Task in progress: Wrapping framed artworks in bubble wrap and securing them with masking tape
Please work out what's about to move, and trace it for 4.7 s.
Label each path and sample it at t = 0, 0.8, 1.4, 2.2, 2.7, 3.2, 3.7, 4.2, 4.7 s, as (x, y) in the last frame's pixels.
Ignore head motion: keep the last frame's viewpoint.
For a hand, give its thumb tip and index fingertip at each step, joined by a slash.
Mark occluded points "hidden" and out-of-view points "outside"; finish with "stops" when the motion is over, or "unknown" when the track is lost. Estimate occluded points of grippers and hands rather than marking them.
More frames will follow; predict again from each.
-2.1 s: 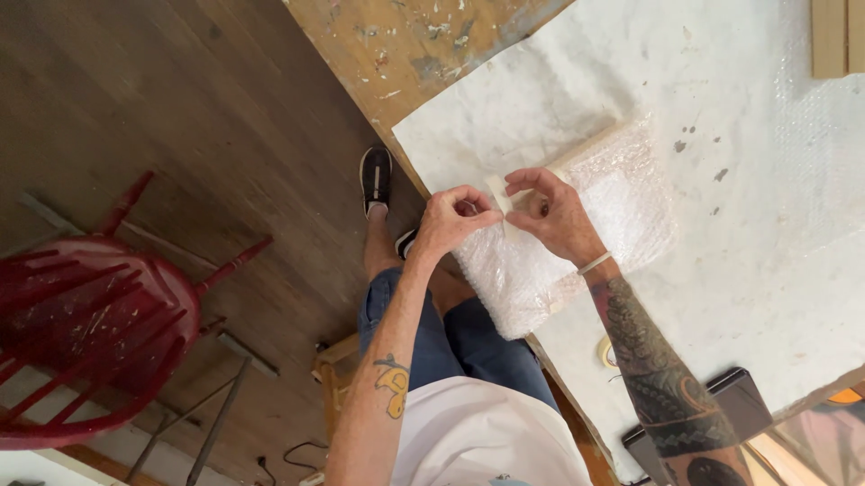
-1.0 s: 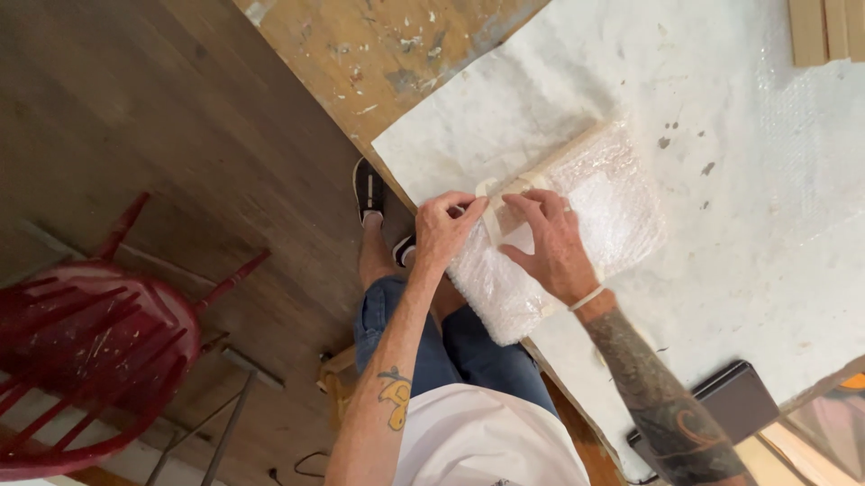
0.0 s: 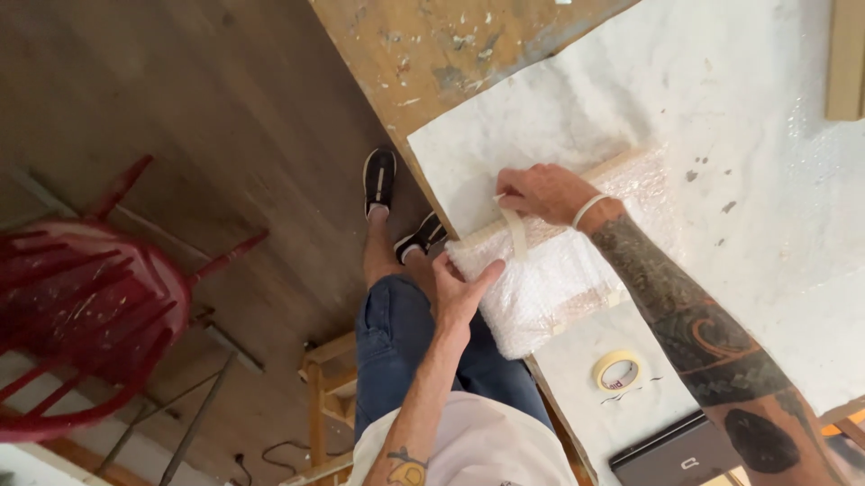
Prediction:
bubble-wrapped frame package: (561, 251) (574, 267) (564, 268) (566, 271) (733, 394) (840, 377) (824, 360) (808, 368) (808, 368)
strip of masking tape: (515, 229) (548, 247) (541, 247) (557, 254) (770, 393) (856, 377) (848, 372) (864, 387) (864, 387)
roll of masking tape: (616, 371) (616, 371) (616, 371) (616, 371) (616, 371) (616, 371) (616, 371) (616, 371) (676, 407)
left hand: (508, 262)/(453, 251) (539, 288)/(489, 273) (539, 284)/(486, 273) (553, 306)/(511, 267) (780, 447)/(754, 401) (864, 422)/(840, 379) (863, 411)/(827, 386) (650, 339)/(644, 328) (558, 363)/(549, 353)
right hand: (501, 205)/(508, 197) (519, 237)/(524, 227) (510, 232)/(521, 229) (615, 350)/(588, 328) (771, 483)/(754, 453) (860, 439)/(851, 430) (862, 424)/(851, 419) (653, 406)/(650, 412) (648, 405)/(649, 408)

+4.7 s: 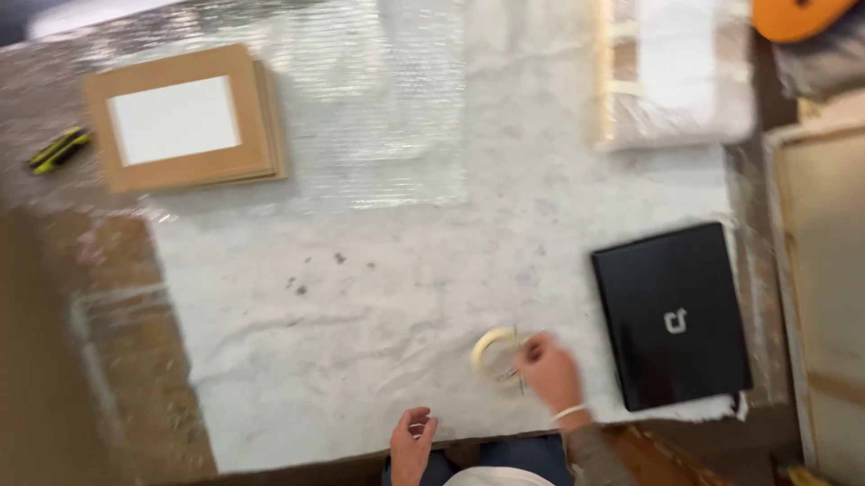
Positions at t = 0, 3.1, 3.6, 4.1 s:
roll of masking tape: (499, 355) (607, 178) stops
yellow and black utility knife: (58, 150) (58, 150) (70, 137) (35, 324)
left hand: (433, 418)/(429, 414) outside (76, 163)/(69, 136) (52, 338)/(70, 311)

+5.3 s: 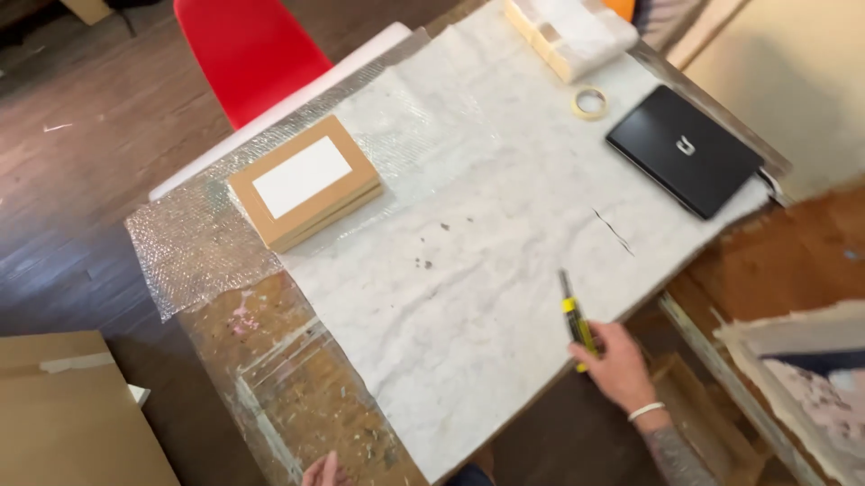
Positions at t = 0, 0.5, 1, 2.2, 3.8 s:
yellow and black utility knife: (576, 324) (599, 154) (570, 134) (574, 141) (574, 141)
brown frame with white panel: (301, 177) (301, 177) (301, 177) (309, 163) (595, 24)
stack of wooden frames: (331, 216) (331, 216) (331, 216) (324, 200) (599, 64)
right hand: (571, 348)/(582, 325) (600, 179)/(610, 168) (572, 153)/(582, 140) (359, 129)/(382, 138) (645, 65)/(627, 63)

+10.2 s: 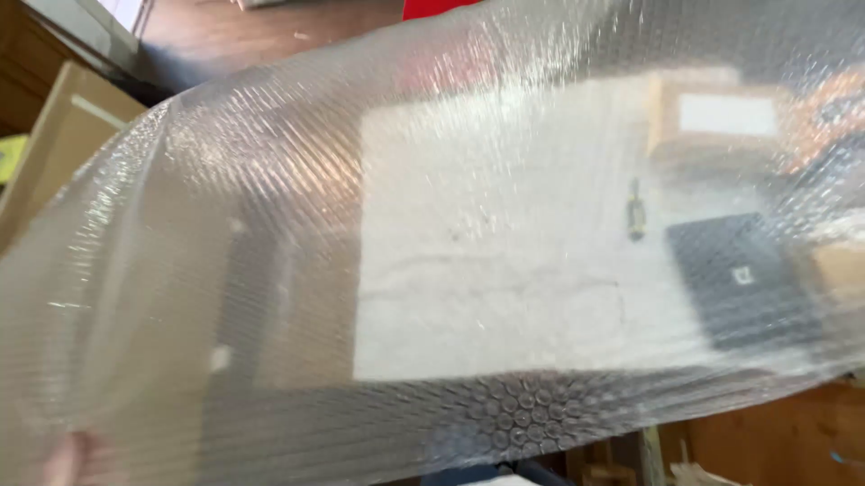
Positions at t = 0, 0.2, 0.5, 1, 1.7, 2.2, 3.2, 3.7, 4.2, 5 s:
brown frame with white panel: (726, 115) (726, 115) (726, 115) (726, 115) (726, 115) (726, 115) (726, 115) (726, 115) (726, 115) (742, 106)
large bubble wrap sheet on a roll: hidden (465, 261) (462, 288) (454, 311) (447, 292) (450, 297) (436, 286) (419, 229) stops

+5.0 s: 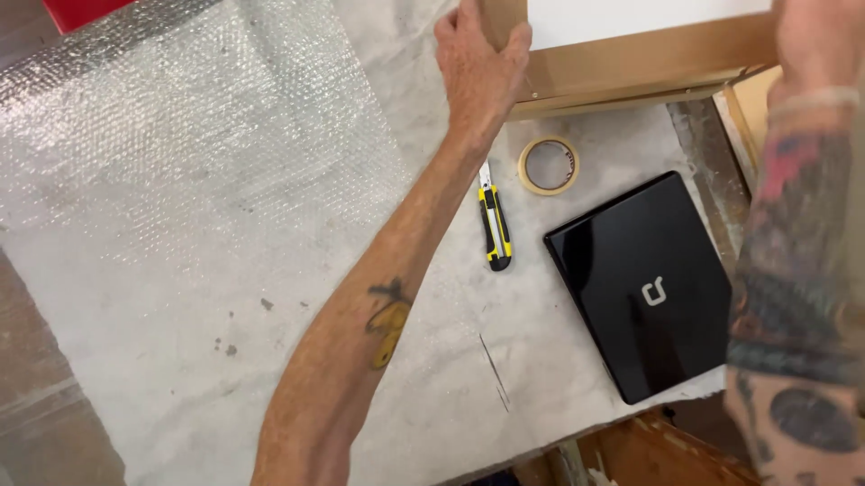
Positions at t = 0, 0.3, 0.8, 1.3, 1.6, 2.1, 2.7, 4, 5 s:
brown frame with white panel: (649, 20) (535, 175) (390, 449) (389, 421) (385, 406) (387, 397) (395, 399) stops
large bubble wrap sheet on a roll: (216, 257) (216, 257) (216, 257) (216, 257) (216, 257) (216, 257) (216, 257) (276, 471) outside
left hand: (520, 35)/outside (390, 166)/(331, 112) (347, 378)/(338, 346) (353, 355)/(347, 323) (337, 336)/(340, 310) (342, 322)/(347, 303) outside/(373, 484) outside outside
right hand: outside (620, 292)/(634, 262) outside outside outside/(410, 484) outside/(412, 472) (517, 484)/(546, 465) outside outside/(539, 465)

